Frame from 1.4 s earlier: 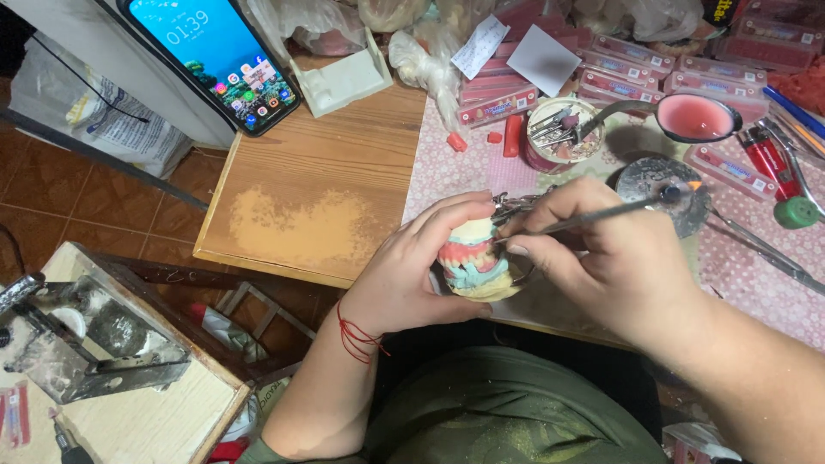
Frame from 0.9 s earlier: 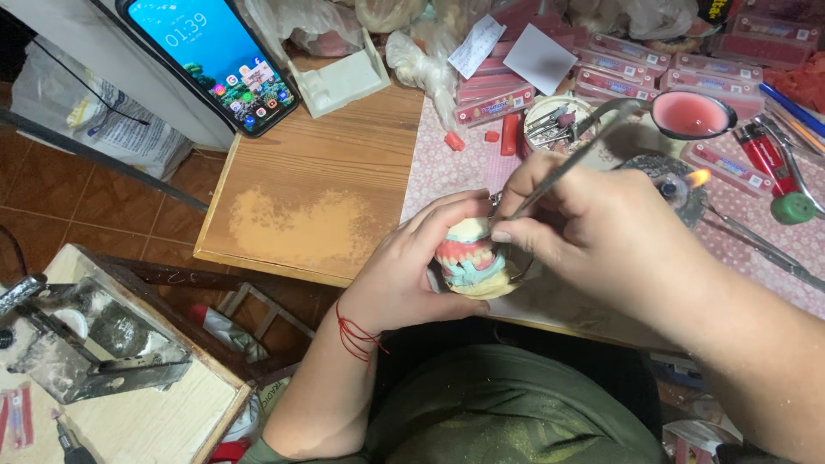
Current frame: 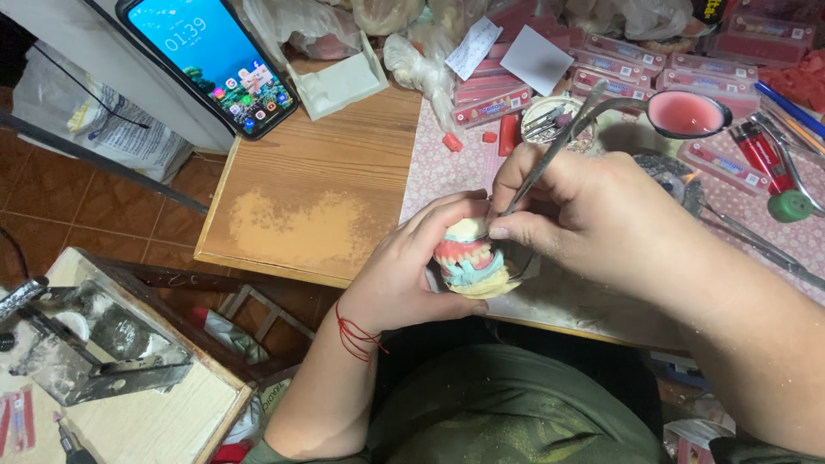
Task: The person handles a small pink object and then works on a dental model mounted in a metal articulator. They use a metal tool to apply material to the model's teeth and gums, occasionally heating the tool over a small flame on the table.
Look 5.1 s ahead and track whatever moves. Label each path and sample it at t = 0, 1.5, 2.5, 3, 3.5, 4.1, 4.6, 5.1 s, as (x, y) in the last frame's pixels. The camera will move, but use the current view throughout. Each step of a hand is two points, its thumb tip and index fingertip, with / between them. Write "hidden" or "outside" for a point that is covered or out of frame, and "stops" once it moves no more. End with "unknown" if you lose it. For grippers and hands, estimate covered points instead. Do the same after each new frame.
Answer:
dental model in metal articulator: (473, 251) (480, 249) (520, 261) (517, 263) stops
thin metal wax carving tool: (550, 153) (698, 200) (695, 253) (680, 239) (677, 242) (678, 254) (672, 236) (655, 211)
left hand: (480, 306)/(479, 206) (474, 297)/(485, 205) (526, 302)/(515, 226) (529, 302)/(512, 225) (528, 302)/(510, 227) stops
right hand: (491, 232)/(503, 210) (590, 229)/(624, 213) (589, 273)/(614, 265) (577, 268)/(588, 264) (573, 269)/(587, 265) (574, 274)/(592, 271) (572, 268)/(588, 263) (568, 262)/(582, 255)

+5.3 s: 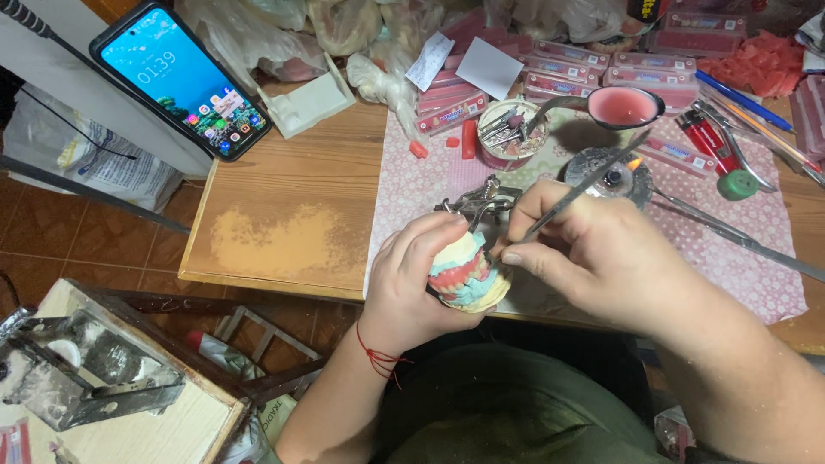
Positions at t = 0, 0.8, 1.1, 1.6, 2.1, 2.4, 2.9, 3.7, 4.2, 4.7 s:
thin metal wax carving tool: (572, 195) (592, 236) (597, 240) (611, 226) (605, 246) (601, 244) (600, 244) (599, 240) (601, 235) (600, 255)
left hand: (486, 297)/(460, 227) (490, 300)/(459, 226) (491, 305)/(460, 225) (493, 305)/(459, 224) (485, 317)/(452, 222) stops
right hand: (505, 255)/(518, 245) (513, 264)/(522, 263) (515, 266)/(524, 265) (531, 256)/(549, 251) (527, 256)/(556, 248) (524, 254)/(551, 249) (524, 254)/(550, 249) (524, 254)/(549, 245) (533, 248)/(556, 239) (608, 268)/(619, 251)

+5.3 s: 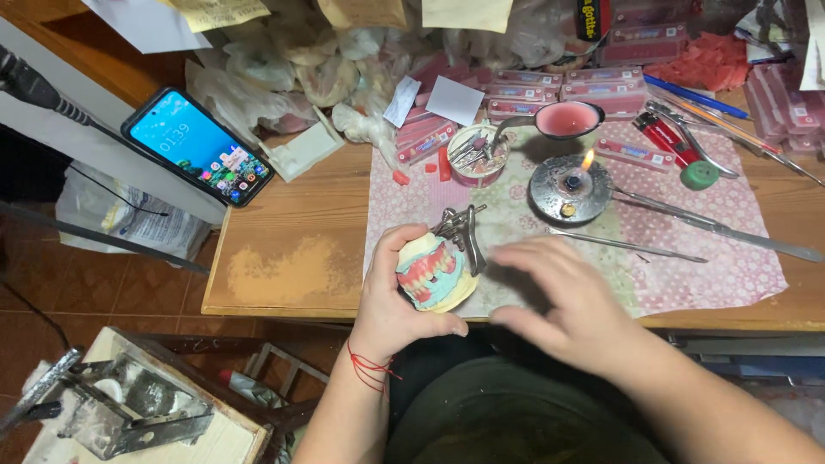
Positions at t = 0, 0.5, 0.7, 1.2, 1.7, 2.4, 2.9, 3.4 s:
dental model in metal articulator: (437, 264) (441, 263) (439, 262) (429, 253) (421, 243) (433, 241) stops
left hand: (465, 330)/(421, 232) (420, 279)/(422, 228) (398, 264)/(408, 217) (368, 168)/(407, 179) (389, 182)/(408, 177) (430, 220)/(412, 173) (425, 215)/(412, 172) (425, 214)/(414, 176)
right hand: (495, 318)/(496, 257) (454, 314)/(463, 243) (460, 325)/(466, 243) (455, 281)/(457, 215) (424, 218)/(425, 187) (436, 206)/(435, 189) stops

